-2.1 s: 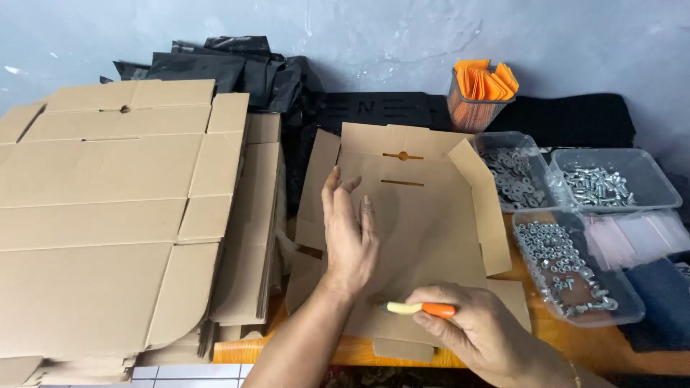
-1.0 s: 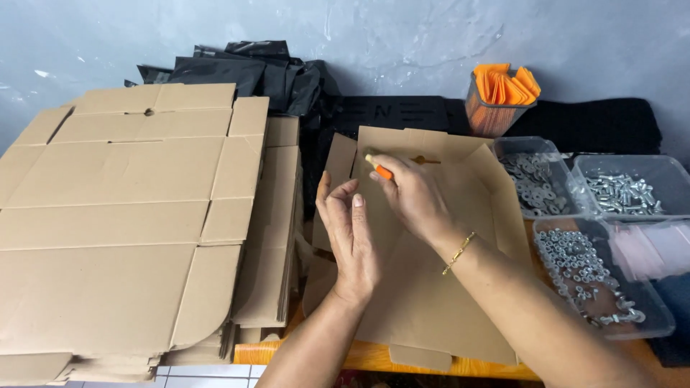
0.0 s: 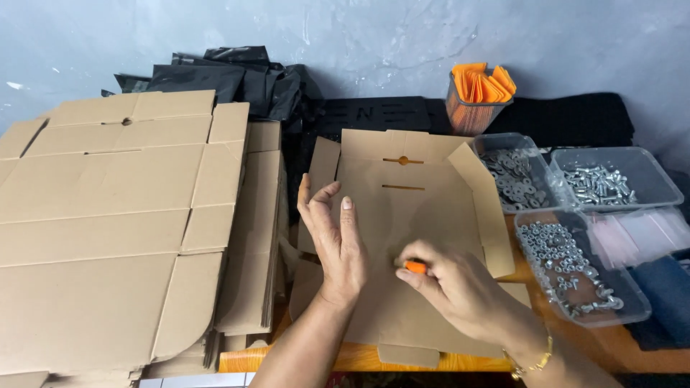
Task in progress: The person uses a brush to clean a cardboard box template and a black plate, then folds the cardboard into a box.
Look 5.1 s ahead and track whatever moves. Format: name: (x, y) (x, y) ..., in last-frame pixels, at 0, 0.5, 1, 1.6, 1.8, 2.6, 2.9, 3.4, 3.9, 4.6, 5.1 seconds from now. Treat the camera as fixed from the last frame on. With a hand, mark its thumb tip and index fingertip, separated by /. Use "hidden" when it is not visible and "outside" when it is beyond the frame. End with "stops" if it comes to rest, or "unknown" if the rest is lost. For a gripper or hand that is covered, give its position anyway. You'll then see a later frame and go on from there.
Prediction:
orange-tipped paintbrush: (408, 264) (494, 259) (484, 284) (444, 250) (416, 276) (410, 219) (391, 177) (392, 178) (442, 230) (487, 261) (426, 258)
left hand: (344, 203)/(342, 191) (376, 207)/(362, 198) (387, 216)/(367, 202) (390, 218)/(367, 197) (388, 216)/(365, 196) (364, 210)/(355, 192) (354, 204)/(345, 190) (348, 204)/(343, 186) (366, 205)/(351, 189) (382, 212)/(363, 199) (350, 206)/(340, 192)
right hand: (401, 274)/(402, 270) (485, 263)/(488, 254) (482, 296)/(481, 290) (436, 257)/(437, 245) (419, 287)/(410, 281) (402, 224)/(402, 212) (391, 176)/(389, 165) (386, 184)/(383, 172) (436, 237)/(436, 234) (486, 273)/(482, 258) (419, 270)/(417, 261)

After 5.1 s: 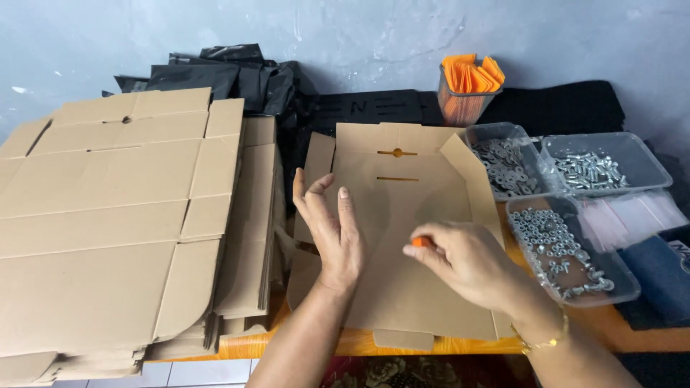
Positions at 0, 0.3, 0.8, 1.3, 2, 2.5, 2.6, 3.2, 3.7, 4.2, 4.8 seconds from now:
orange-tipped paintbrush: (419, 241) (375, 184) (352, 240) (461, 231) (443, 175) (483, 253) (486, 300) (494, 288) (481, 265) (457, 284) (463, 226)
cardboard box template: (401, 232) (394, 232) (392, 225) (399, 232) (404, 233) (406, 235) (406, 237) (413, 244) (407, 244) stops
left hand: (344, 192)/(334, 180) (298, 197)/(310, 178) (283, 199)/(298, 178) (363, 195)/(353, 187) (407, 249)/(379, 212) (407, 253)/(381, 214) (409, 254)/(382, 216) (377, 295)/(392, 250) (431, 347)/(390, 252) (433, 342)/(386, 253) (427, 338)/(385, 255)
right hand: (413, 253)/(410, 246) (367, 186)/(369, 186) (343, 253)/(348, 262) (460, 240)/(454, 229) (438, 180)/(450, 179) (483, 267)/(474, 258) (493, 298)/(485, 297) (474, 293)/(484, 278) (474, 277)/(469, 252) (455, 294)/(444, 279) (455, 242)/(454, 223)

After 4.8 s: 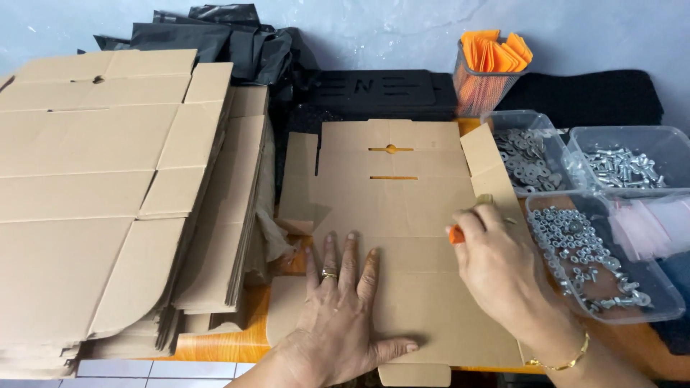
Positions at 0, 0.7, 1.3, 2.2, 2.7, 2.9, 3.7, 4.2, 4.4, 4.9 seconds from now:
orange-tipped paintbrush: (467, 221) (424, 218) (391, 241) (483, 244) outside outside (582, 330) stops
left hand: (417, 348)/(374, 250) (416, 334)/(374, 252) (356, 236)/(337, 198) (366, 271)/(347, 233) (385, 275)/(368, 254) (394, 239)/(374, 209) (394, 236)/(365, 203) (403, 242)/(366, 199) (402, 237)/(368, 197) (405, 235)/(370, 196)
right hand: (456, 240)/(457, 217) (412, 222)/(411, 209) (390, 226)/(382, 237) (464, 245)/(465, 242) outside/(685, 337) outside/(634, 360) (577, 347)/(583, 329) (589, 337)/(602, 329) (576, 349)/(588, 332) (429, 147)/(425, 132)

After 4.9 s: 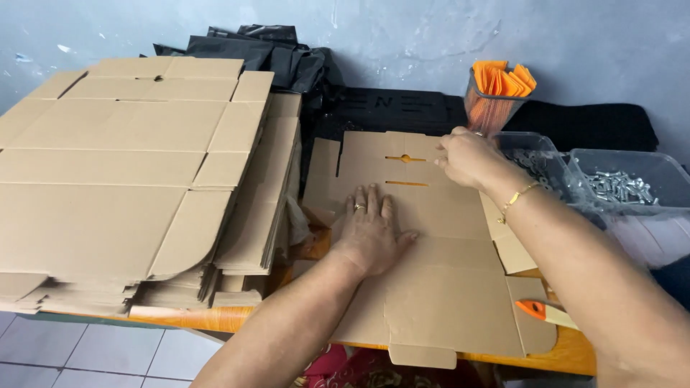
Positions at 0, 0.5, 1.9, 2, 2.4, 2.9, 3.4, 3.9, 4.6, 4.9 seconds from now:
cardboard box template: (410, 241) (411, 241) (428, 249) stops
left hand: (416, 235)/(386, 199) (417, 238)/(385, 199) (385, 194)/(385, 162) (379, 182)/(377, 177) (370, 175)/(372, 153) (376, 191)/(366, 170) (371, 181)/(372, 161) (372, 180)/(365, 164) (374, 172)/(370, 165) (376, 169)/(367, 167)
right hand: (440, 162)/(437, 148) (414, 155)/(420, 133) (450, 188)/(439, 179) (449, 188)/(441, 169) (524, 181)/(508, 172) (530, 187)/(502, 167) (537, 175)/(553, 136) (539, 180)/(536, 167) (539, 181)/(540, 165) (536, 185)/(539, 177)

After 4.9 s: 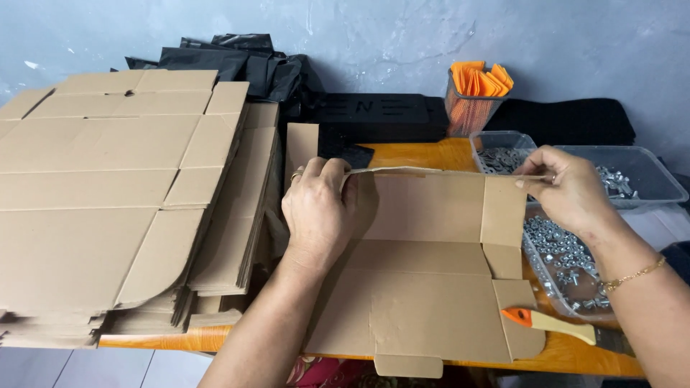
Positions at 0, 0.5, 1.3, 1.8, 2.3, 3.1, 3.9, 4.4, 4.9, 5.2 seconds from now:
orange-tipped paintbrush: (571, 329) (571, 329) (519, 323) (605, 332) (632, 349) hidden (573, 283) stops
cardboard box template: (416, 252) (416, 253) (416, 252) (415, 252) (414, 249) (413, 245) (420, 242) (436, 229) (458, 176) (484, 157)
left hand: (354, 177)/(345, 176) (362, 208)/(345, 194) (378, 224)/(354, 174) (361, 210)/(354, 177) (361, 210)/(352, 180) (361, 207)/(348, 175) (348, 199)/(342, 151) (354, 183)/(340, 136) (345, 179)/(340, 178) (364, 219)/(369, 218)
right hand: (518, 185)/(520, 177) (502, 187)/(497, 166) (522, 337)/(519, 329) (585, 359)/(562, 347) (561, 374)/(553, 358) unknown

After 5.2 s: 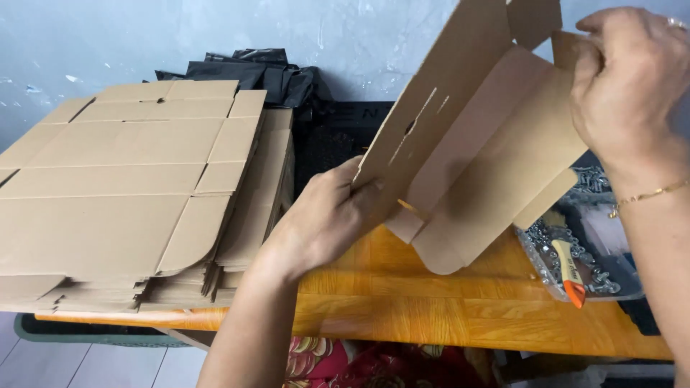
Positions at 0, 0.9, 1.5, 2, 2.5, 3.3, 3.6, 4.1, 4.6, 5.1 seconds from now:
cardboard box template: (474, 140) (417, 164) (407, 200) (409, 200) (408, 201) (411, 195) stops
left hand: (372, 190)/(377, 191) (389, 246)/(397, 226) (368, 262)/(357, 241) (345, 228)/(308, 197) (352, 217)/(323, 208) (345, 207)/(324, 194) (346, 212)/(328, 202) (357, 209)/(321, 171) (355, 211)/(322, 167) (345, 226)/(319, 167)
right hand: (588, 48)/(581, 31) (483, 145)/(520, 96) (490, 291)/(477, 272) (509, 253)/(495, 246) (541, 250)/(570, 213) (530, 249)/(586, 204) (541, 250)/(549, 237) (528, 272)/(523, 280) (525, 250)/(523, 243) (497, 261)/(502, 254)

